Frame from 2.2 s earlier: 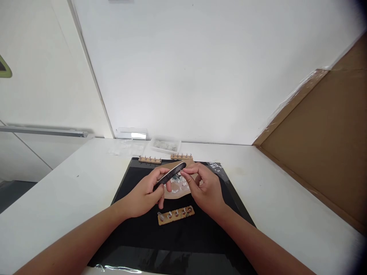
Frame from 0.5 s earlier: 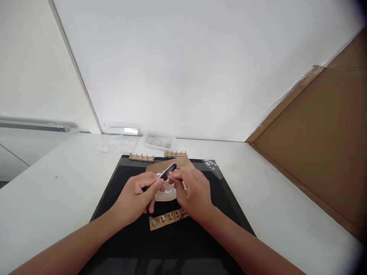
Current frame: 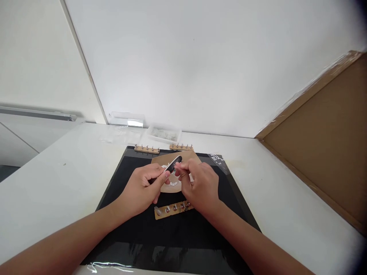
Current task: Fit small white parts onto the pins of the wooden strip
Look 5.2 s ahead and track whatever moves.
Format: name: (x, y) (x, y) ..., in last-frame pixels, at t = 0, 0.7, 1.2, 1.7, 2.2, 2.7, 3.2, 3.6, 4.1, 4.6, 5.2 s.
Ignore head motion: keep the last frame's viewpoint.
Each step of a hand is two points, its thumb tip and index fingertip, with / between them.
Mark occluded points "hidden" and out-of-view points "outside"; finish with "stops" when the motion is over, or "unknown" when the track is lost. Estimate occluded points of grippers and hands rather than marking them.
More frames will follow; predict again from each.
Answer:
black nail file: (168, 170) (166, 167) (167, 166) (167, 165) (167, 166) (169, 166) (169, 166) (169, 167) (166, 164) (164, 154) (166, 163)
clear artificial nail tip: (175, 165) (169, 168) (172, 164) (176, 160) (177, 158) (176, 163) (174, 165) (175, 162) (176, 163) (181, 157) (176, 161)
left hand: (171, 172)/(168, 187) (170, 170)/(167, 185) (169, 170)/(167, 185) (168, 170)/(167, 185) (169, 171)/(167, 186) (170, 172)/(168, 187) (170, 173)/(167, 189) (171, 173)/(168, 188) (168, 169)/(169, 179) (160, 162)/(165, 150) (160, 168)/(169, 158)
right hand: (181, 162)/(179, 168) (175, 164)/(175, 172) (178, 163)/(178, 171) (181, 161)/(180, 170) (184, 160)/(182, 167) (182, 160)/(181, 168) (180, 162)/(180, 171) (181, 163)/(179, 171) (181, 162)/(180, 169) (183, 158)/(188, 160) (179, 163)/(183, 165)

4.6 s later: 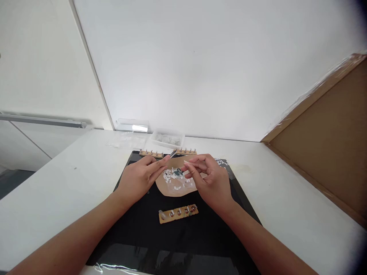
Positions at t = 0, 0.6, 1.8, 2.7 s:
black nail file: (167, 159) (171, 167) (166, 167) (174, 172)
left hand: (164, 167)/(169, 155) (164, 173)/(173, 163) (159, 166)/(166, 166) (172, 181)/(184, 180)
right hand: (186, 163)/(191, 165) (182, 167)/(186, 169) (185, 168)/(189, 171) (184, 170)/(188, 175)

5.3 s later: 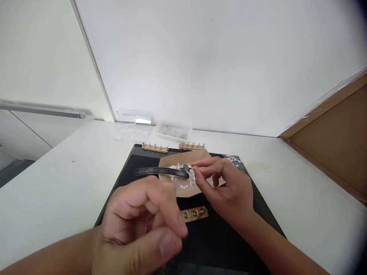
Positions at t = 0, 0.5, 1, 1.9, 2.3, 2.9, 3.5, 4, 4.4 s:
clear artificial nail tip: (193, 167) (198, 166) (205, 166) (187, 184) (186, 186) (184, 190) (185, 189) (187, 182) (185, 177)

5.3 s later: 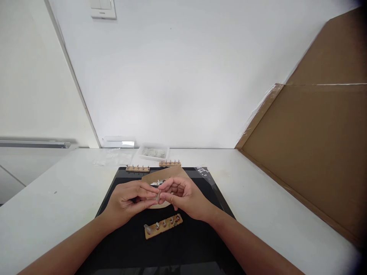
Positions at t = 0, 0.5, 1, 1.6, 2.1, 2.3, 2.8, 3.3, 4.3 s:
clear artificial nail tip: (158, 196) (160, 203) (159, 202) (158, 206) (157, 221) (156, 225) stops
left hand: (152, 201)/(156, 198) (156, 202)/(157, 201) (153, 201)/(158, 200) (153, 208)/(156, 207) (143, 214)/(147, 212) (145, 220)/(147, 221) stops
right hand: (161, 196)/(159, 190) (160, 208)/(157, 198) (160, 212)/(155, 199) (157, 214)/(154, 204) (158, 231)/(157, 219) (158, 234)/(157, 221) (158, 235)/(156, 223) (158, 234)/(155, 221) (161, 236)/(156, 221)

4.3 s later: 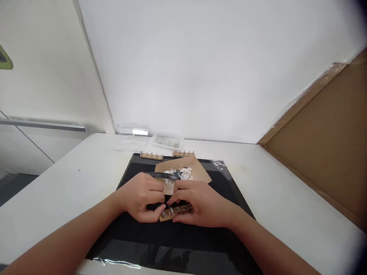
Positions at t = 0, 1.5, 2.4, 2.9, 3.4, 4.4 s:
wooden strip with five metal pins: (177, 212) (168, 215) (175, 211) stops
left hand: (161, 204)/(159, 206) (160, 209)/(159, 208) (160, 209)/(159, 208) (165, 217)/(161, 210) (165, 221)/(159, 210) (167, 225)/(163, 207)
right hand: (174, 220)/(170, 206) (169, 218)/(173, 217) (173, 218)/(168, 209) (169, 219)/(168, 210) (171, 219)/(168, 212) (179, 196)/(175, 192)

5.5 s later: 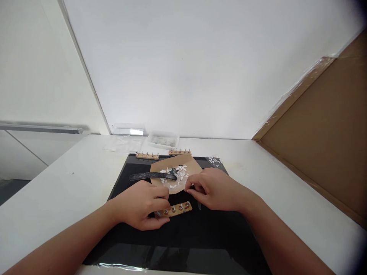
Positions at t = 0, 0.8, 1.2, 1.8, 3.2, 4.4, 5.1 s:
left hand: (166, 219)/(169, 211) (166, 217)/(165, 213) (167, 216)/(164, 213) (163, 213)/(165, 213) (163, 212)/(167, 213) (165, 210)/(167, 211) (162, 211)/(163, 213)
right hand: (192, 192)/(193, 196) (190, 208)/(185, 209) (188, 211)/(178, 210) (185, 204)/(188, 204) (182, 196)/(183, 209) (179, 193)/(185, 205) (180, 190)/(185, 205)

